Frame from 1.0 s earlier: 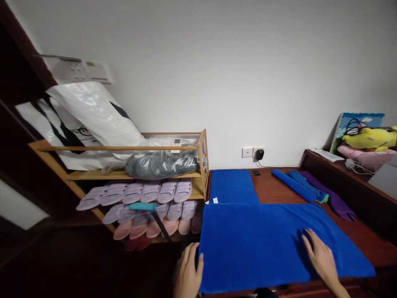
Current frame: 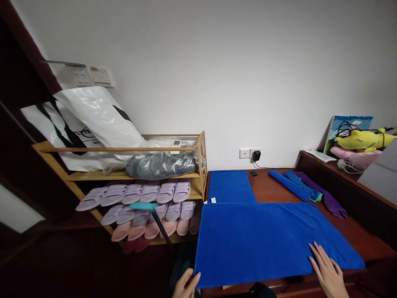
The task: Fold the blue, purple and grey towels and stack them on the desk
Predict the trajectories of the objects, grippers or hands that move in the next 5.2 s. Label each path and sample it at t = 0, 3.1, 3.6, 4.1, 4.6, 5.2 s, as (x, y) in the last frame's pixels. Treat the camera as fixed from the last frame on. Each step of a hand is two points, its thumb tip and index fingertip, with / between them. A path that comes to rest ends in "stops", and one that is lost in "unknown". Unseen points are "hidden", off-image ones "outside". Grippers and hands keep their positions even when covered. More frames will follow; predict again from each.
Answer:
blue towel: (268, 240) (275, 247) (273, 226) (248, 207) (241, 203) (243, 210)
left hand: (200, 273)/(198, 281) (267, 195)/(264, 192) (233, 186)/(232, 182) (212, 181)/(210, 176) (211, 178)/(208, 176) (208, 184)/(206, 176)
right hand: (311, 265)/(309, 246) (331, 278)/(328, 277) (348, 221)/(345, 208) (309, 200)/(309, 195) (294, 201)/(294, 200) (296, 199)/(292, 191)

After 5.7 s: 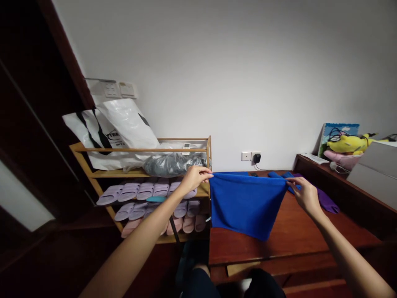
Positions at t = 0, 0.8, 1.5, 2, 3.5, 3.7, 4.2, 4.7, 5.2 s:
blue towel: (246, 204) (248, 241) (241, 225) (239, 221) (239, 227) (239, 227) (238, 223) (240, 240) (240, 240)
blue towel: (232, 182) (232, 182) (232, 182) (232, 182) (232, 182) (232, 182) (232, 182) (234, 193) (233, 187)
left hand: (215, 177)/(212, 176) (206, 194)/(202, 194) (218, 188)/(217, 189) (220, 190)/(221, 187) (231, 239)/(231, 222) (229, 248)/(230, 229) (230, 232)/(229, 216) (229, 261)/(229, 239) (220, 220)/(219, 213)
right hand: (288, 182)/(285, 182) (305, 197)/(304, 196) (264, 188)/(265, 192) (250, 193)/(251, 189) (244, 233)/(244, 219) (245, 238)/(246, 225) (246, 224)/(247, 211) (254, 240)/(253, 228) (257, 221)/(255, 214)

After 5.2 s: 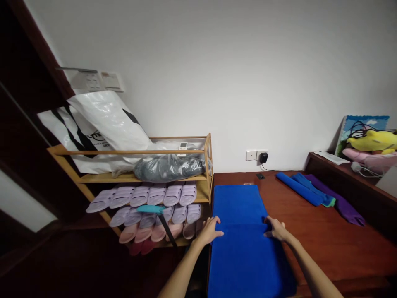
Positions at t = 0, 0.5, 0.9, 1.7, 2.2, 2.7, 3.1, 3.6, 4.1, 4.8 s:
blue towel: (246, 261) (249, 261) (251, 250) (249, 220) (243, 219) (240, 220) (240, 221) (247, 239) (236, 193) (236, 193)
left hand: (222, 235)/(222, 225) (214, 238)/(210, 239) (204, 220)/(207, 221) (209, 190)/(207, 193) (217, 186)/(215, 184) (220, 187)/(217, 182) (229, 209)/(228, 200) (233, 234)/(233, 220) (249, 270)/(248, 247) (240, 258)/(243, 240)
right hand: (267, 236)/(264, 227) (285, 231)/(281, 232) (305, 218)/(302, 212) (297, 192)/(294, 194) (276, 188)/(274, 186) (256, 190)/(256, 184) (249, 209)/(251, 200) (261, 232)/(261, 218) (247, 249)/(247, 232) (258, 253)/(254, 235)

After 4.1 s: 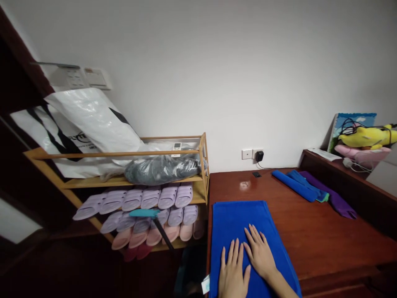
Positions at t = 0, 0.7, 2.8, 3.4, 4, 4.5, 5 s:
blue towel: (293, 185) (293, 185) (296, 199) (294, 226) (255, 248) (251, 253) (245, 260)
left hand: (247, 269)/(245, 246) (237, 257)/(240, 238) (243, 222)/(243, 207) (239, 264)/(244, 252) (251, 278)/(253, 262) (254, 280)/(249, 254) (236, 250)/(240, 259)
right hand: (245, 248)/(244, 231) (256, 251)/(251, 233) (293, 219)/(291, 215) (294, 240)/(287, 229) (254, 255)/(255, 251) (260, 264)/(255, 256) (249, 257)/(252, 235)

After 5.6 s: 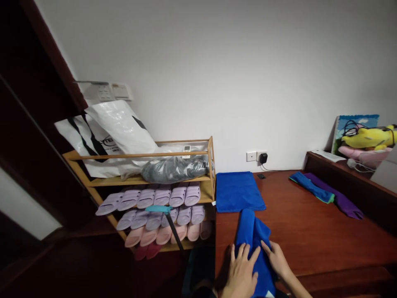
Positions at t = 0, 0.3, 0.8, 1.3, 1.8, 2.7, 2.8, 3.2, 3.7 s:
blue towel: (254, 248) (258, 254) (272, 253) (279, 247) (276, 247) (285, 243) stops
left hand: (263, 271)/(261, 248) (230, 271)/(229, 250) (261, 267)/(257, 246) (234, 273)/(237, 247) (240, 259)/(237, 239) (225, 252)/(230, 234) (237, 250)/(237, 232) (237, 236)/(236, 222) (222, 218)/(221, 216)
right hand: (262, 238)/(259, 244) (292, 254)/(286, 241) (314, 258)/(302, 240) unknown

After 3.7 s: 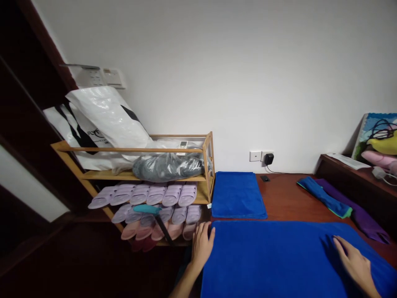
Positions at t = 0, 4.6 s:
right hand: (332, 243)/(331, 237) (317, 222)/(320, 215)

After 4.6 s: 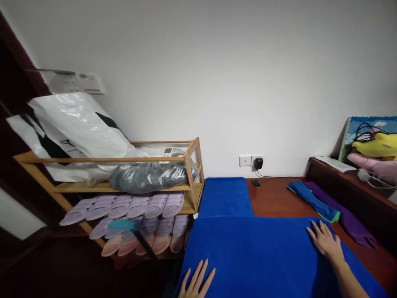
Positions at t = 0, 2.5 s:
blue towel: (270, 257) (295, 269)

